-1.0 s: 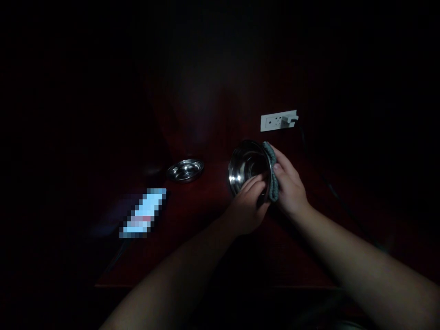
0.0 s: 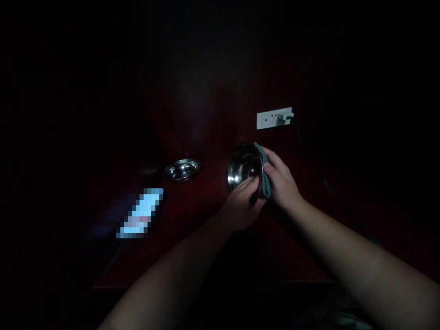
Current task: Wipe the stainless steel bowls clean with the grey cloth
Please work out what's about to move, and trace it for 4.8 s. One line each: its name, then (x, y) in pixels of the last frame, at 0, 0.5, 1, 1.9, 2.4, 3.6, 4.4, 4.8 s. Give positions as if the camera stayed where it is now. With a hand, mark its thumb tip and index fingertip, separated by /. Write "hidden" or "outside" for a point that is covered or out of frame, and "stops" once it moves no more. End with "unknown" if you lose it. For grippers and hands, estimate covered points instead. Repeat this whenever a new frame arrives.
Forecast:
left hand: (265, 198)/(272, 182) (264, 196)/(273, 181) (258, 197)/(268, 174) (260, 195)/(268, 172) (267, 201)/(275, 179) (263, 200)/(273, 182) (264, 201)/(271, 186) (270, 202)/(270, 184)

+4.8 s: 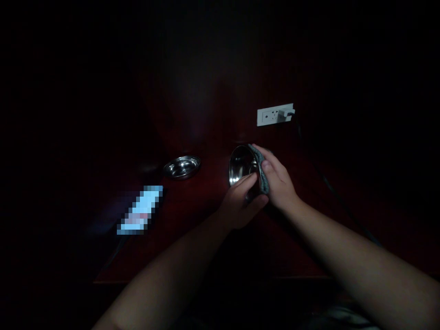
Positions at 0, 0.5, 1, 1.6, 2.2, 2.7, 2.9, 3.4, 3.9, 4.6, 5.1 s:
left hand: (269, 199)/(269, 181) (263, 192)/(264, 182) (260, 193)/(263, 185) (264, 194)/(263, 180) (266, 197)/(261, 179) (261, 194)/(262, 182) (263, 194)/(263, 181) (257, 184)/(254, 165) (265, 192)/(263, 166) (265, 197)/(267, 175) (266, 190)/(265, 171)
right hand: (264, 162)/(253, 147) (261, 164)/(251, 148) (257, 166)/(251, 147) (256, 168)/(248, 148) (258, 165)/(248, 149) (258, 165)/(249, 148) (258, 167)/(249, 149) (258, 169)/(247, 150) (261, 167)/(250, 148) stops

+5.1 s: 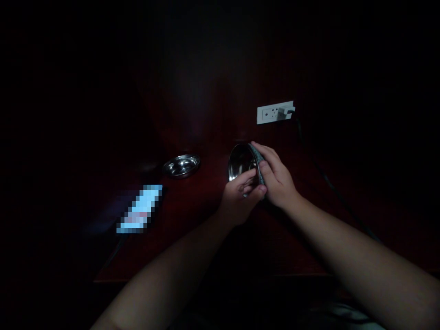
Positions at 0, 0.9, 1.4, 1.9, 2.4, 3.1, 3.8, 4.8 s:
left hand: (266, 188)/(265, 169) (267, 189)/(264, 170) (267, 190)/(265, 170) (269, 190)/(262, 170) (270, 189)/(263, 163) (261, 180)/(260, 174) (265, 183)/(264, 165) (265, 182)/(265, 166)

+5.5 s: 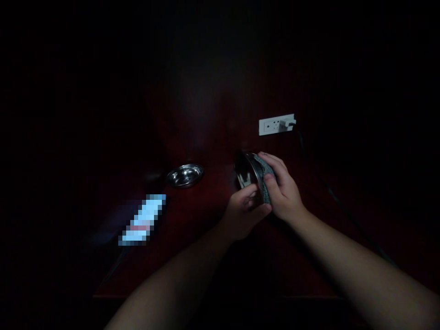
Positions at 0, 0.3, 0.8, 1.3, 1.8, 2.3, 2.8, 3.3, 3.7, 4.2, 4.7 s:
stainless steel bowl: (252, 177) (250, 177) (250, 178) (250, 178) (250, 178) (251, 179) (251, 180) (251, 179) (251, 180) (251, 179) (249, 186)
grey cloth: (265, 176) (266, 175) (266, 177) (265, 178) (265, 178) (265, 178) (264, 178) (264, 178) (265, 178) (264, 178) (258, 188)
left hand: (273, 209)/(272, 192) (274, 208)/(274, 197) (275, 209)/(273, 199) (273, 204)/(275, 194) (274, 204)/(277, 194) (274, 205)/(274, 194) (274, 204)/(267, 184) (274, 204)/(270, 178) (274, 205)/(269, 179) (275, 204)/(270, 181) (265, 194)/(261, 178)

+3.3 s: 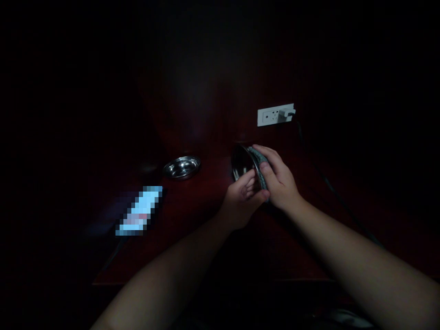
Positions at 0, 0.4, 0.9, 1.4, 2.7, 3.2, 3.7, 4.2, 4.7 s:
stainless steel bowl: (248, 170) (248, 170) (248, 170) (246, 176) (237, 171) (238, 165) stops
grey cloth: (262, 168) (262, 168) (262, 168) (256, 178) (252, 168) (252, 167) (260, 158) (265, 157) (261, 155)
left hand: (271, 194)/(268, 168) (271, 194)/(266, 170) (271, 193)/(268, 171) (263, 184)/(258, 169) (262, 185)/(253, 168) (257, 188)/(253, 168) (245, 186)/(244, 167) (232, 178)/(242, 158) (229, 181)/(242, 161)

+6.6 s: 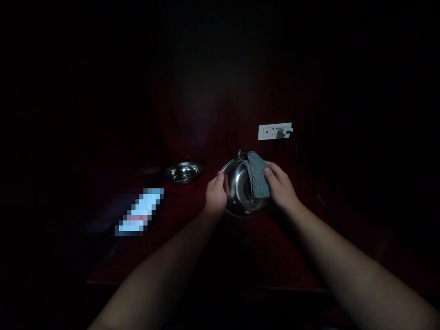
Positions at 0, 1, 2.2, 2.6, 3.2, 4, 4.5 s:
left hand: (221, 170)/(229, 176) (215, 169)/(230, 173) (227, 171)/(233, 176) (218, 170)/(231, 173) (229, 178)/(232, 176) stops
right hand: (263, 168)/(258, 163) (263, 167)/(260, 160) (259, 173)/(258, 164) (262, 169)/(262, 160) (267, 165)/(267, 158) (257, 173)/(260, 160) (258, 171)/(261, 165)

